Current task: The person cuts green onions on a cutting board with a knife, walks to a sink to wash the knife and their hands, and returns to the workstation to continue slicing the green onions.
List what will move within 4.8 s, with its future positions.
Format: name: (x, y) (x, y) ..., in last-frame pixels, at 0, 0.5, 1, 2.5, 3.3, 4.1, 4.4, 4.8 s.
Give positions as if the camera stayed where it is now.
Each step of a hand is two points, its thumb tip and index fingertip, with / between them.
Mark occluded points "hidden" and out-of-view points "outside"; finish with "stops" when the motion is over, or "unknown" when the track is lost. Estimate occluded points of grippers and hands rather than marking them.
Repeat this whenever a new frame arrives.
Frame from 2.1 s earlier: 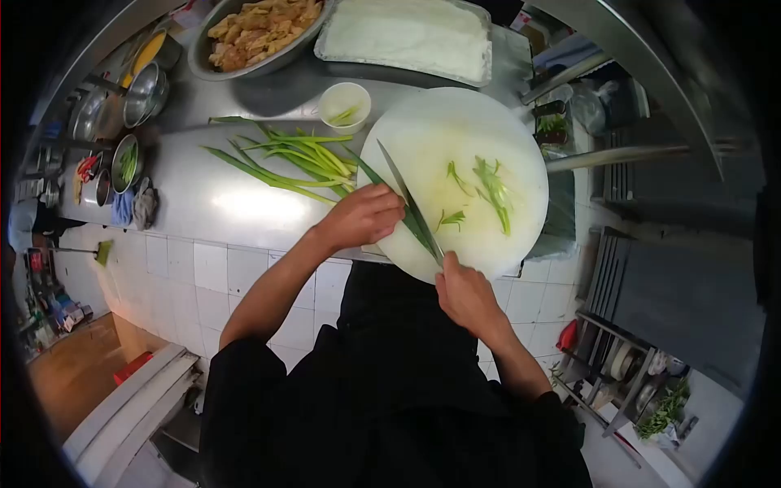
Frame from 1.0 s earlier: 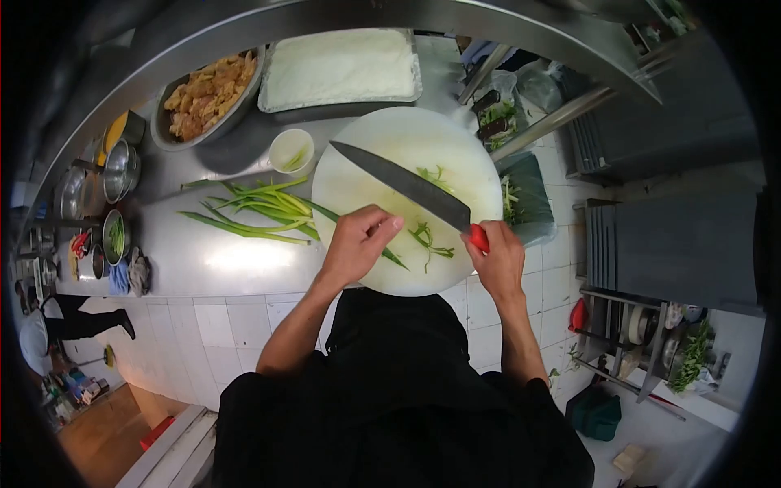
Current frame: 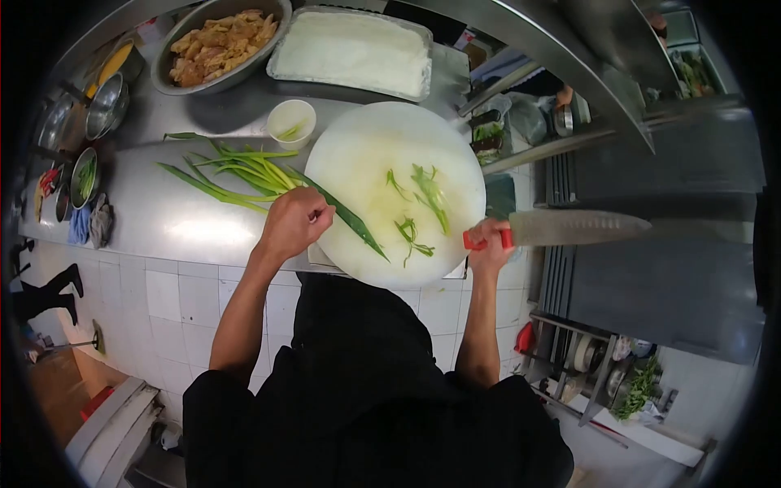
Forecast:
red-handled chef's knife: (555, 228) (415, 236) (399, 235) (399, 245) (363, 225) (392, 221) (366, 224) (348, 187)
single green onion leaf: (345, 216) (349, 215) (347, 211) (342, 209) (335, 195) (348, 209) (352, 210) (329, 188)
left hand: (329, 211)/(318, 215) (346, 241)/(353, 233) (343, 245)/(359, 235) (330, 236)/(346, 224) (335, 237)/(349, 226) (333, 234)/(350, 220) stops
right hand: (485, 224)/(492, 232) (438, 291)/(443, 280) (418, 278)/(429, 270) (421, 283)/(427, 277) (386, 274)/(391, 267) (415, 268)/(418, 261) (399, 285)/(405, 277) (377, 251)/(381, 244)

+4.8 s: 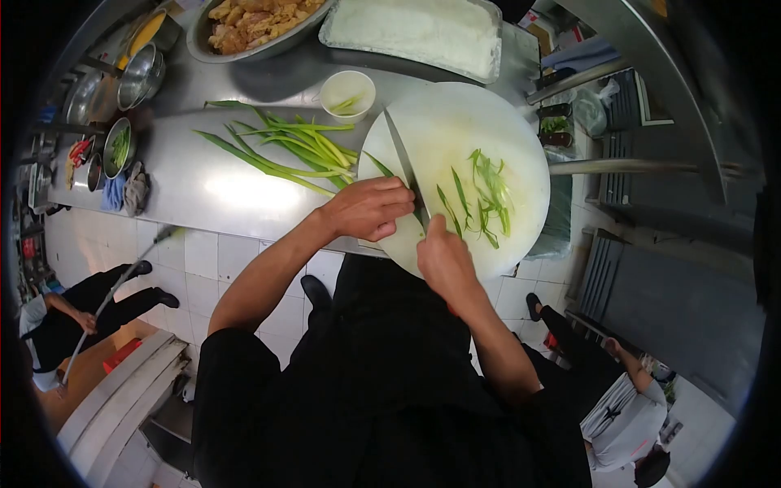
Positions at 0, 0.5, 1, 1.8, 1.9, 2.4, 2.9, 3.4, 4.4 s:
red-handled chef's knife: (410, 177) (463, 228) (447, 223) (432, 207) (456, 212) (443, 162) (470, 183) stops
single green onion leaf: (388, 174) (392, 177) (411, 210) (415, 211) (414, 211) (411, 199) stops
left hand: (388, 221)/(409, 210) (393, 224)/(409, 212) (390, 227)/(410, 217) (396, 228)/(408, 217) (396, 227)/(409, 215) (388, 273)/(397, 256) (404, 363)/(401, 360) (419, 353)/(423, 366) (413, 339)/(425, 354)
right hand: (433, 246)/(437, 238) (475, 270)/(482, 267) (464, 269)/(472, 261) (452, 250)/(459, 241) (475, 255)/(481, 245) (481, 202)/(474, 181) (390, 355)/(381, 348) (413, 321)/(384, 290) (397, 297)/(369, 286)

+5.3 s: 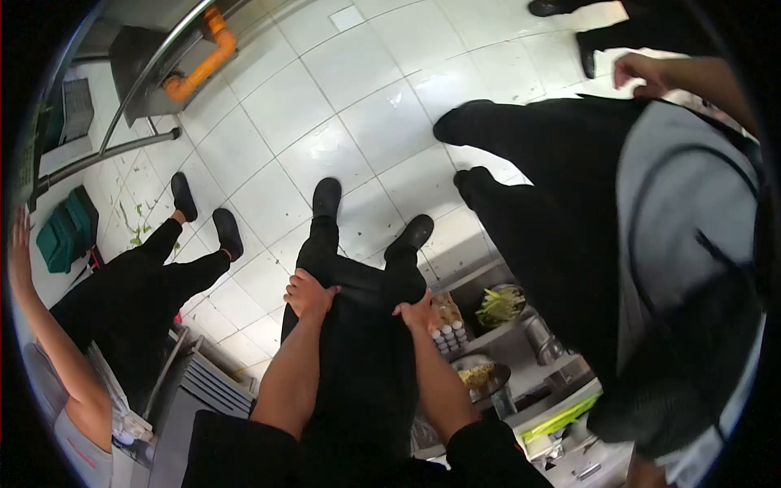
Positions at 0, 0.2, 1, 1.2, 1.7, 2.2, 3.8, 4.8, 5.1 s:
red-handled chef's knife: (472, 482) (472, 482) (472, 482) (472, 482) (472, 482) (472, 482) (472, 482) outside outside
single green onion leaf: (501, 474) (501, 474) (501, 474) (501, 474) (501, 474) (501, 474) (501, 474) (490, 465) (547, 460)
left hand: (338, 290)/(298, 277) (325, 272)/(308, 252) (372, 322)/(355, 290) (355, 379)/(357, 356) (419, 375)/(421, 354) (622, 362)/(625, 352) (451, 407)/(451, 379) (500, 463)/(502, 462) (549, 460)/(552, 459)
right hand: (397, 313)/(430, 292) (408, 323)/(426, 298) (526, 445)/(554, 410) (443, 394)/(456, 372) (348, 358)/(344, 357) (379, 366)/(375, 363) (342, 391)/(344, 384) outside outside

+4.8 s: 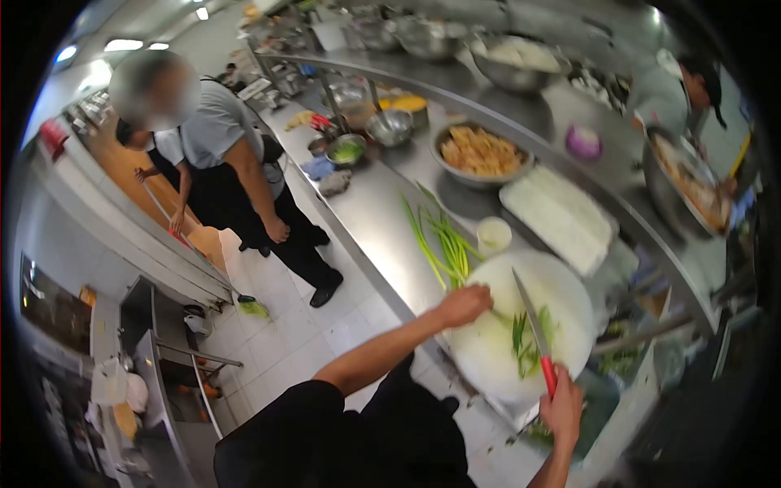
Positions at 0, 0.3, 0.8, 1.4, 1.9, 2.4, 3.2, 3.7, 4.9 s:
red-handled chef's knife: (538, 335) (529, 340) (510, 348) (506, 359) (499, 355) (496, 349) (477, 321) (544, 350) (516, 455)
single green onion leaf: (498, 315) (424, 281) (448, 300) (473, 336) (469, 324) (476, 322) (475, 325) (477, 317) (485, 324)
left hand: (483, 309)/(486, 304) (415, 287)/(418, 280) (433, 299)/(439, 296) (465, 328)/(468, 326) (461, 330)/(465, 327) (464, 323)/(469, 320) (464, 322)/(470, 320) (466, 321)/(474, 319) (535, 380)/(540, 383)
right hand: (549, 393)/(558, 364) (537, 392)/(548, 369) (513, 402)/(523, 384) (500, 409)/(511, 392) (488, 399)/(497, 395) (483, 389)/(492, 389) (466, 374)/(475, 374) (509, 400)/(525, 395) (482, 471)/(481, 473)

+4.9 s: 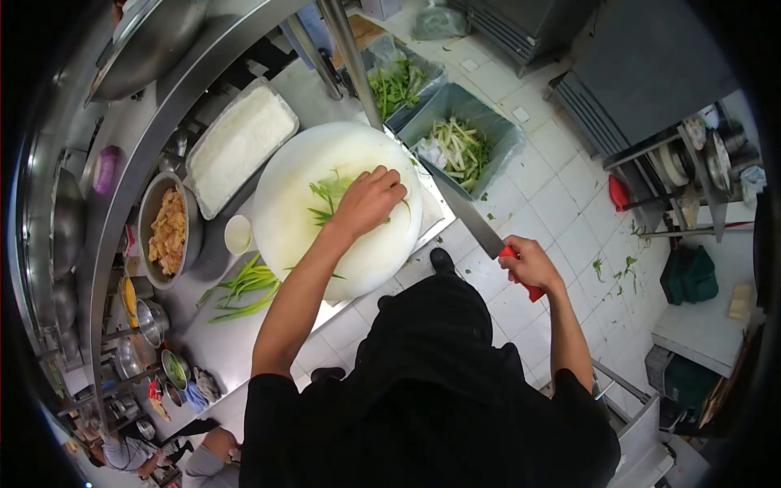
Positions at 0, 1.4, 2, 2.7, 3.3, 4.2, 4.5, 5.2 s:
red-handled chef's knife: (483, 232) (434, 167) stops
wide knife with dark brown handle: hidden hidden hidden hidden (501, 53) (381, 251) (355, 265) (329, 283)
left hand: (394, 203)/(399, 196) (301, 312)/(296, 305) (312, 309)/(305, 300) (317, 302)/(309, 292) (292, 291)/(285, 279) (316, 285)/(313, 276) stops
right hand: (503, 261)/(506, 261) (424, 137)/(424, 136) (365, 73)/(355, 63) (336, 56)/(333, 50) (515, 106)/(501, 81) (409, 260)/(407, 257) (377, 270)/(374, 261) (360, 303)/(355, 291)

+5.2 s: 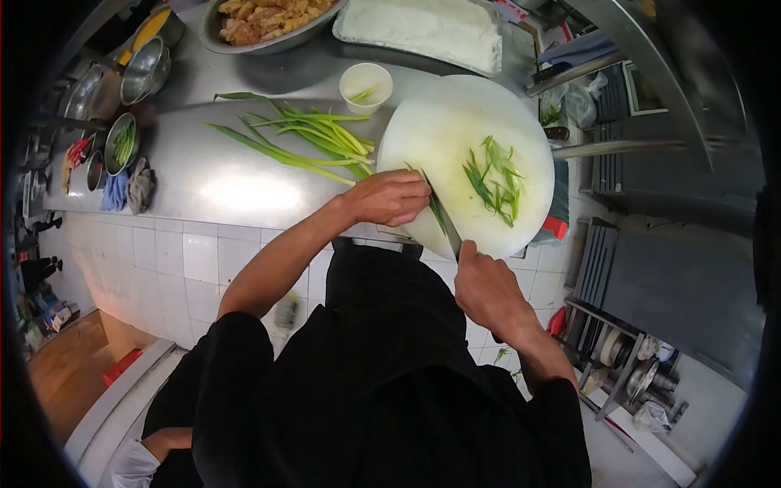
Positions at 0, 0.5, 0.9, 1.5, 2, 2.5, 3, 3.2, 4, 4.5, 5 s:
wide knife with dark brown handle: (450, 232) (440, 215) (484, 229) (443, 224) (531, 215) (551, 261) (529, 231) (492, 238) (410, 469) outside outside
single green onion leaf: (433, 205) (430, 200) (430, 204) (426, 191) (423, 192) hidden hidden hidden hidden hidden hidden
left hand: (414, 208)/(422, 203) (411, 210)/(422, 203) (405, 207)/(420, 198) (406, 203)/(415, 197) (411, 194)/(420, 190) (627, 228)/(638, 223) (394, 321)/(392, 311) (360, 370)/(357, 365) (438, 406)/(439, 403) (455, 412)/(456, 407) outside
right hand: (468, 275)/(471, 261) (457, 247)/(459, 239) (492, 248)/(488, 238) (456, 250)/(462, 242) (536, 256)/(532, 226) (552, 301)/(560, 277) (554, 264)/(550, 241) (539, 258)/(522, 241) (404, 474)/(401, 471) outside outside

